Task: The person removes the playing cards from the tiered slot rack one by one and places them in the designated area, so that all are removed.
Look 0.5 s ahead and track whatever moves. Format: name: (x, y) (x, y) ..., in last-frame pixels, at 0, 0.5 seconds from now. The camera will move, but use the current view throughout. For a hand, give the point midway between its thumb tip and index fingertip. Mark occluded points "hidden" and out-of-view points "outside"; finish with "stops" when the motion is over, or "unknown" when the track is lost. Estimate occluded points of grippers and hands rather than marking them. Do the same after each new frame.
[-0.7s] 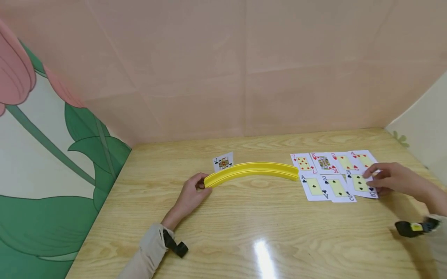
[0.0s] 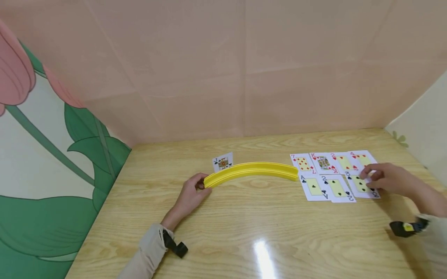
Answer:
right hand: (371, 182) (358, 173)

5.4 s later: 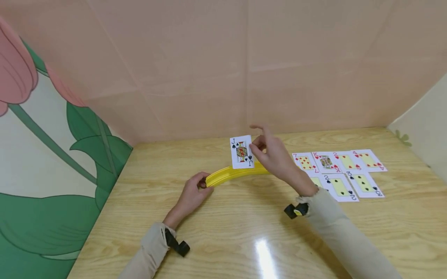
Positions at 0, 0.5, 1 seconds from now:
jack of spades playing card: (242, 152) (244, 150) (254, 153)
right hand: (257, 138) (258, 144) (268, 149)

